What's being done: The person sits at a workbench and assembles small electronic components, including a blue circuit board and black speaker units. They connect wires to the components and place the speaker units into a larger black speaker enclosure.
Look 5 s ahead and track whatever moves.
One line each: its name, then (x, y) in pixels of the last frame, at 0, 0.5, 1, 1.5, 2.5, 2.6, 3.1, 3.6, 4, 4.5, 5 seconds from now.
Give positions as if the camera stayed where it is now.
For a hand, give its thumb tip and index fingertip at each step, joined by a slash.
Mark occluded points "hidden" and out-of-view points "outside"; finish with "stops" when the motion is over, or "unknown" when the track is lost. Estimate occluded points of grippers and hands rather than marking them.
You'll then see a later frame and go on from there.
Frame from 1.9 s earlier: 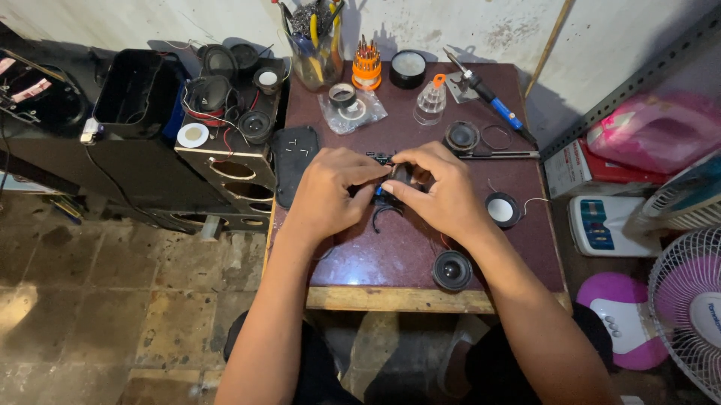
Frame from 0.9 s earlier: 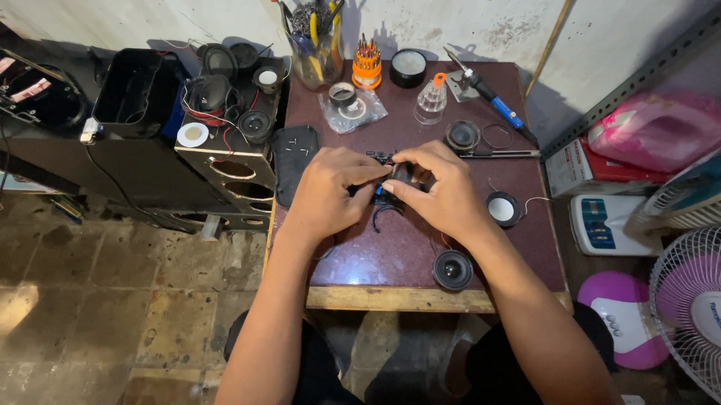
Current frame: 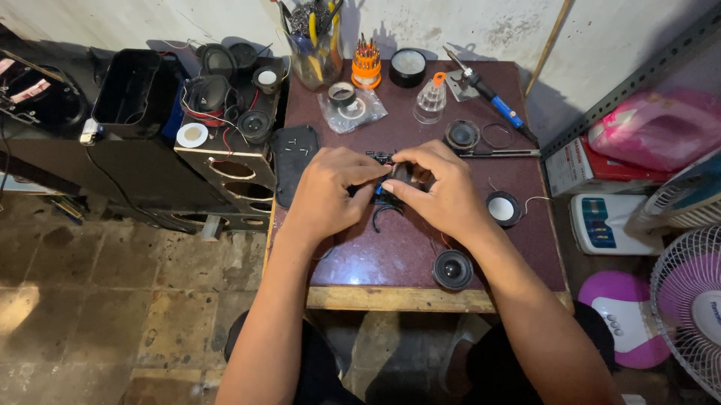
left hand: (373, 181)/(389, 173) (373, 184)/(389, 174) (373, 183)/(389, 173) (373, 185)/(388, 173) (373, 185)/(388, 175) (377, 187)/(390, 175) (393, 182)/(390, 173) (393, 170)/(381, 175) (393, 171)/(379, 179) (403, 171)/(383, 179) (386, 163)/(375, 187)
right hand: (388, 184)/(394, 157) (389, 183)/(395, 158) (388, 184)/(394, 157) (389, 184)/(395, 157) (388, 182)/(395, 157) (390, 183)/(395, 158) (395, 178)/(394, 160) (397, 177)/(393, 162) (395, 178)/(393, 162) (403, 174)/(396, 160) (388, 178)/(394, 161)

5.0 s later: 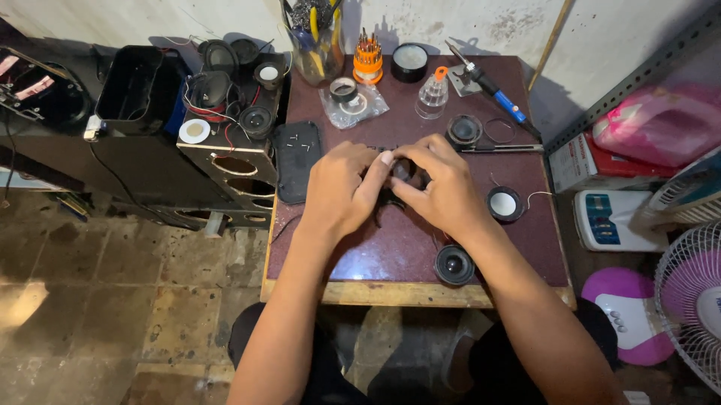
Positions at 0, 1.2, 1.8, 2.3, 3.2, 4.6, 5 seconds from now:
small black speaker driver with pale cone: (406, 171) (429, 169) (424, 174) (431, 185) (423, 206) (296, 93) (292, 100)
left hand: (387, 157)/(376, 182) (408, 179)/(404, 163) (406, 177)/(402, 169) (433, 202)/(417, 168) (254, 143)/(247, 114) (206, 147)/(194, 132) (202, 145)/(190, 131)
right hand: (389, 173)/(394, 156) (412, 178)/(441, 126) (409, 197)/(446, 127) (449, 187)/(432, 146) (414, 234)/(409, 176) (290, 102)/(299, 80) (291, 105)/(305, 88)

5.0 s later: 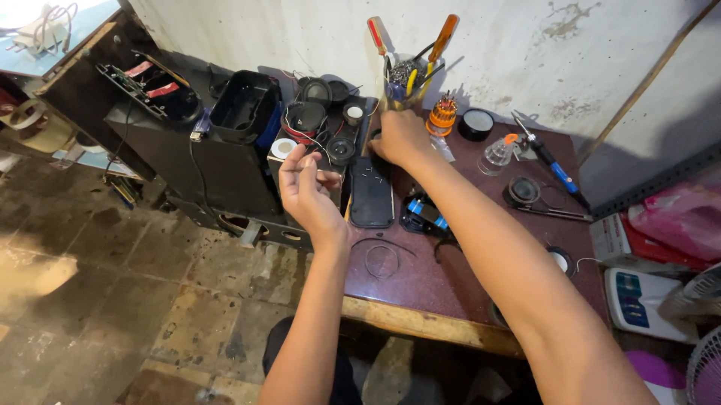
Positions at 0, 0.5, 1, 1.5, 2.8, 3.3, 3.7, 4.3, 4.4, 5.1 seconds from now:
small black speaker driver with white cone: (354, 113) (354, 113) (351, 112) (359, 98) (412, 156) (438, 169) (466, 173) (497, 195) (505, 205) (518, 217)
left hand: (310, 163)/(302, 150) (304, 163)/(295, 151) (303, 162)/(295, 150) (304, 161)/(296, 149) (408, 169)/(395, 135) (427, 180)/(421, 149) (449, 193)/(444, 162) (455, 197)/(458, 177) (457, 205)/(463, 190) (453, 218)/(465, 201)
right hand: (372, 143)/(386, 130) (373, 122)/(372, 112) (351, 121)/(356, 104) (354, 107)/(359, 83) (407, 186)/(407, 130) (424, 190)/(443, 142) (451, 194)/(468, 174) (493, 216)/(500, 169) (507, 226)/(512, 184) (516, 240)/(522, 198)

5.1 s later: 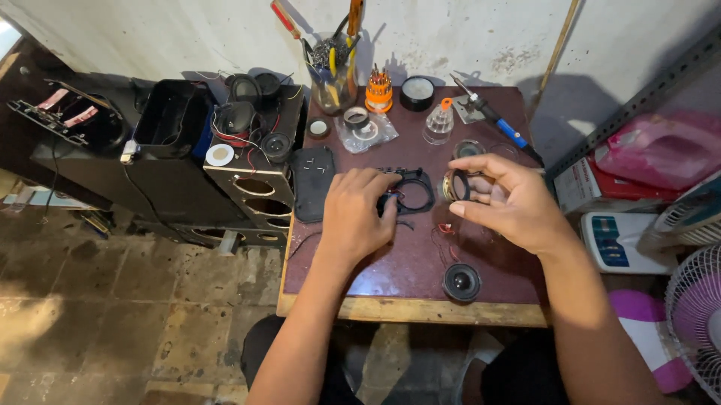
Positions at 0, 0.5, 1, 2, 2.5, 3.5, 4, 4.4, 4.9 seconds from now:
small black speaker driver with white cone: (455, 187) (455, 185) (444, 193) (428, 196) (416, 199) (406, 202) (409, 202) (407, 195) (407, 190)
left hand: (391, 200)/(400, 180) (390, 192)/(400, 177) (386, 192)/(393, 185) (391, 192)/(395, 187) (388, 189)/(392, 183) (389, 192)/(396, 184) (390, 190)/(399, 184) (382, 184)/(394, 181) (383, 185)/(395, 181)
right hand: (455, 211)/(456, 166) (454, 210)/(454, 164) (445, 217)/(442, 173) (436, 220)/(426, 180) (422, 218)/(414, 181) (413, 214)/(404, 185) (412, 215)/(405, 188) (410, 208)/(405, 180) (408, 205)/(404, 176)

